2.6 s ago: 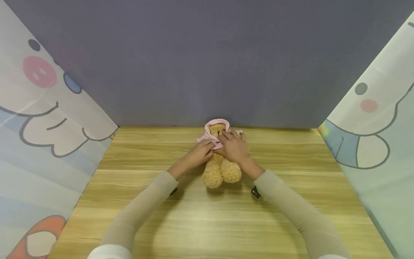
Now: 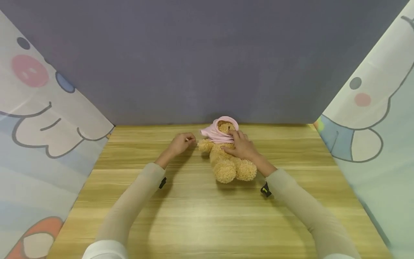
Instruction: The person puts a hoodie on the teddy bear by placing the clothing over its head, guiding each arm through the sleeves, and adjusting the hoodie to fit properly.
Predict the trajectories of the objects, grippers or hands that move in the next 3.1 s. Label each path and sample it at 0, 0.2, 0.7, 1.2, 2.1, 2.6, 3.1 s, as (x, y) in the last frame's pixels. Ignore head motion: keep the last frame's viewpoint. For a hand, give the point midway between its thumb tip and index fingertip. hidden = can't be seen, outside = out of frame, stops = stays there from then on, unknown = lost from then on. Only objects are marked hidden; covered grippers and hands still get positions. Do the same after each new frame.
small pink hoodie: (218, 132) (218, 133) (217, 132) (214, 132) (217, 123) (216, 123) (218, 131)
left hand: (195, 142) (203, 141) (208, 146) (203, 148) (212, 142) (210, 136) (213, 133)
right hand: (225, 141) (224, 141) (221, 139) (221, 138) (228, 131) unknown

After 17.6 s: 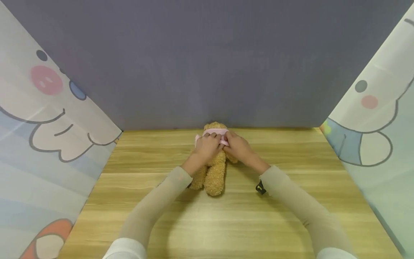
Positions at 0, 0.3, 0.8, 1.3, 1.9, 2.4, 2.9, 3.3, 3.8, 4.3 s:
small pink hoodie: (217, 136) (217, 137) (219, 137) (218, 141) (220, 142) (220, 145) (221, 145) (221, 147) (220, 148) (221, 144)
left hand: (221, 144) (222, 154) (221, 152) (212, 155) (220, 157) (218, 157) (218, 155) (218, 158) (219, 155) (224, 156)
right hand: (225, 144) (229, 149) (230, 156) (231, 157) (226, 136) (228, 150) (225, 139) (225, 145) (226, 142) (226, 159)

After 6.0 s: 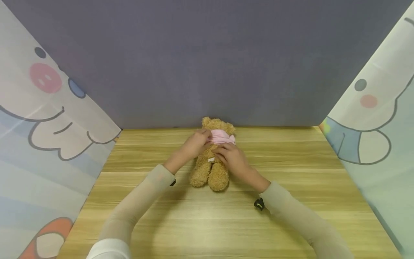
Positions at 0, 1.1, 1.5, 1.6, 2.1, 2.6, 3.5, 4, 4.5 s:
small pink hoodie: (220, 137) (215, 144) (214, 147) (214, 147) (213, 145) (215, 146) (213, 143) (213, 140) (225, 135)
left hand: (211, 141) (210, 156) (205, 167) (205, 168) (213, 163) (216, 155) (193, 150) (197, 149) (218, 144)
right hand: (213, 155) (219, 159) (223, 164) (222, 162) (222, 159) (226, 165) (220, 158) (218, 143) (217, 144)

